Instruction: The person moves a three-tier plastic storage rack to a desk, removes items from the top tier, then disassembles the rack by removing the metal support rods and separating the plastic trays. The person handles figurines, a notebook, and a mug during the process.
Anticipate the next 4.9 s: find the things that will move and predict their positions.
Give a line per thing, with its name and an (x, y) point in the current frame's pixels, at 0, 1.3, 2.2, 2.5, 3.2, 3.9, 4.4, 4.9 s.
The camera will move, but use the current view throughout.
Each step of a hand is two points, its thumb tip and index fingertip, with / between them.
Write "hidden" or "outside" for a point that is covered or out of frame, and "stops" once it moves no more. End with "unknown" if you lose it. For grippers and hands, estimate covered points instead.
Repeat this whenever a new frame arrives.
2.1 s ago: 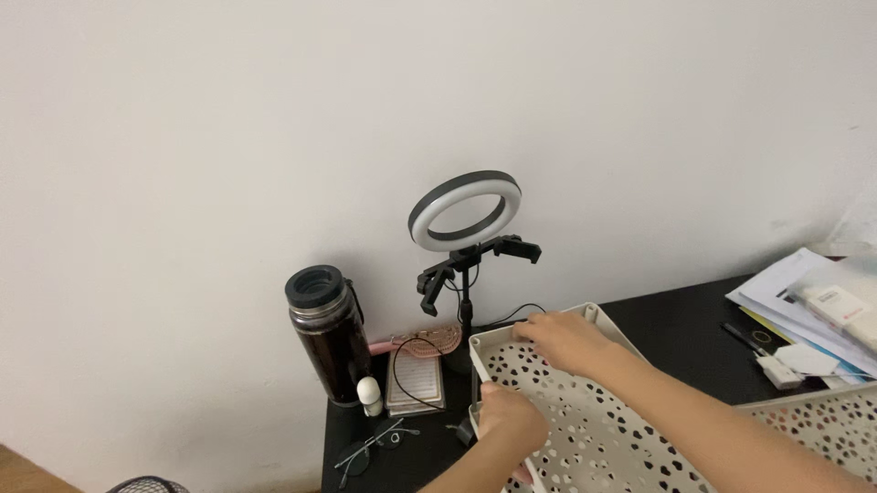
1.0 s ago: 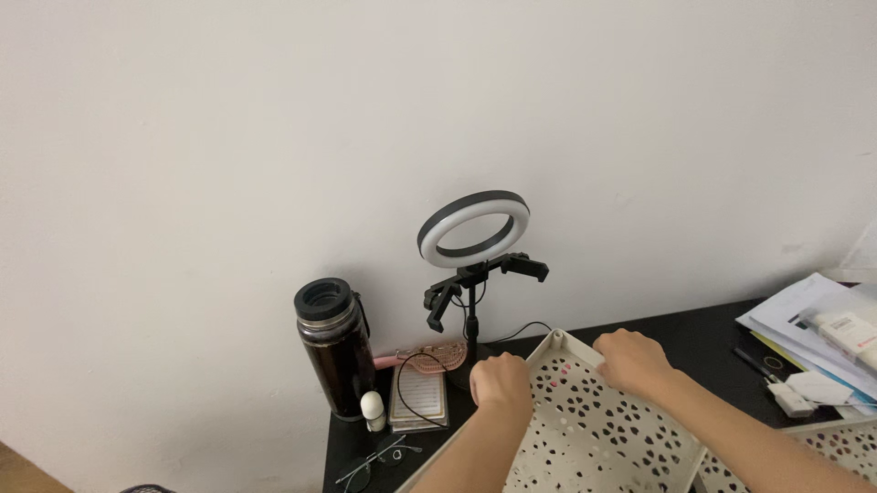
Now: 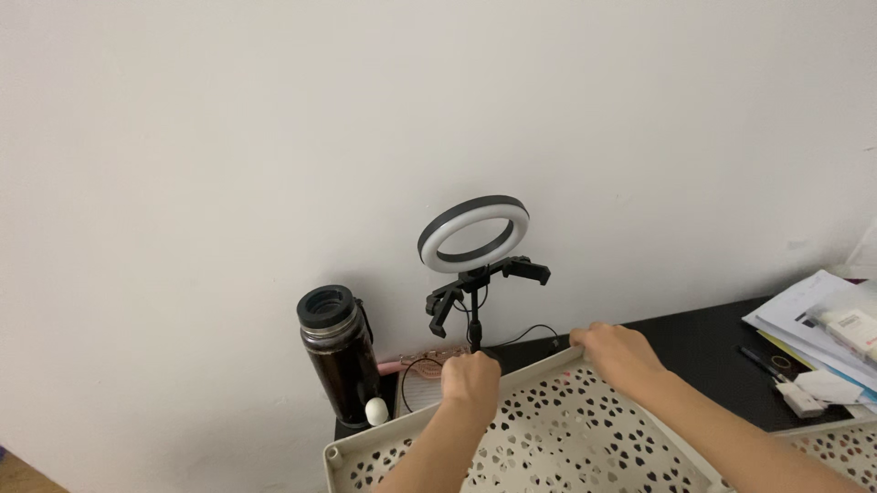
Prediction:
cream perforated plastic tray: (534, 452) (463, 419) (443, 425) (431, 430) (417, 421) (417, 423) (420, 422) (414, 417)
left hand: (475, 395)/(479, 388) (626, 490)/(656, 461) outside/(637, 429) (654, 464)/(617, 455) (640, 468)/(624, 474) (611, 490)/(604, 477) outside/(610, 489) (620, 489)/outside
right hand: (592, 349)/(576, 344) (647, 488)/(636, 463) (644, 483)/(612, 464) (649, 481)/(619, 470) (621, 486)/(609, 477) outside outside (570, 482)/(580, 482)

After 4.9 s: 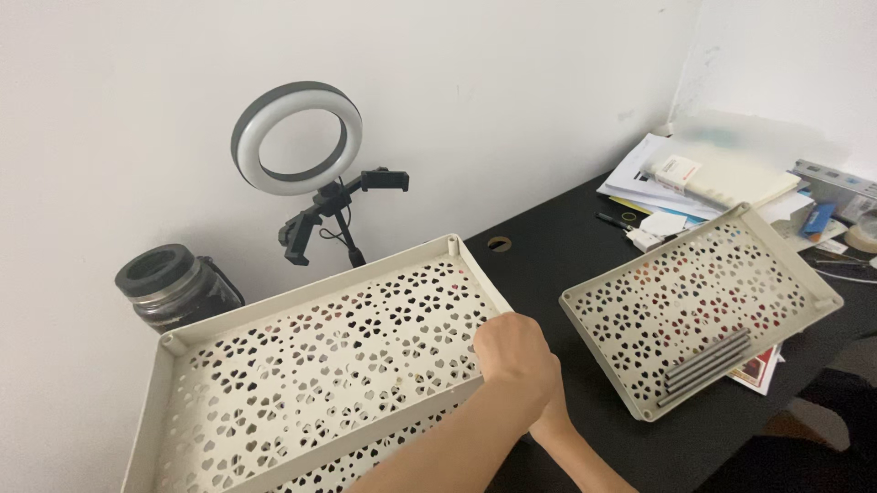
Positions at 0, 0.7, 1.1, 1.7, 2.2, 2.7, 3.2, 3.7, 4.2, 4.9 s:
cream perforated plastic tray: (326, 367) (326, 368) (333, 365) (335, 355) (358, 368) (374, 353) (361, 348) (352, 339) (353, 334) (339, 327)
left hand: (532, 357)/(522, 369) (530, 366)/(520, 365) (533, 347)/(517, 347) (535, 345)/(530, 340) (558, 362)/(548, 351) (494, 346)/(471, 328) (178, 398)/(179, 397) (199, 416)/(254, 409) (208, 410)/(266, 418) (196, 352)/(247, 363)
right hand: (498, 374)/(507, 372) (492, 380)/(503, 374) (490, 377)/(502, 360) (511, 371)/(512, 355) (533, 294)/(535, 320) (517, 277)/(535, 245) outside/(224, 446) (255, 447)/(260, 428) (243, 458)/(255, 439) outside/(196, 443)

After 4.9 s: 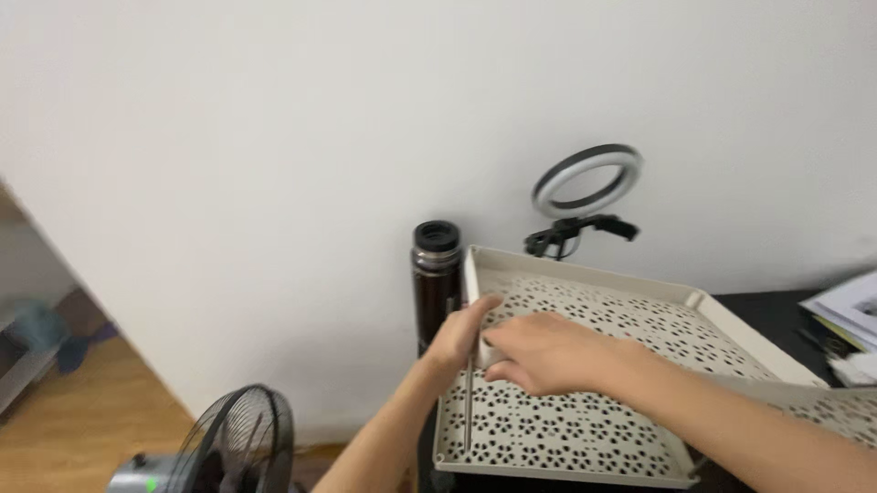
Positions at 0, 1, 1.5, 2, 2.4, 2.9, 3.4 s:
cream perforated plastic tray: (617, 329) outside outside (842, 467) (865, 486) outside (855, 460)
metal support rod: (469, 404) (738, 395) (719, 408) (706, 417) (698, 422) (683, 403) (672, 378)
left hand: (488, 299)/(501, 320) (782, 312)/(784, 321) (789, 422)/(764, 415) (709, 445)/(700, 446) (761, 429)/(730, 388) (751, 417)/(737, 391) (734, 391)/(724, 370)
right hand: (484, 380)/(505, 358) outside outside outside outside outside outside

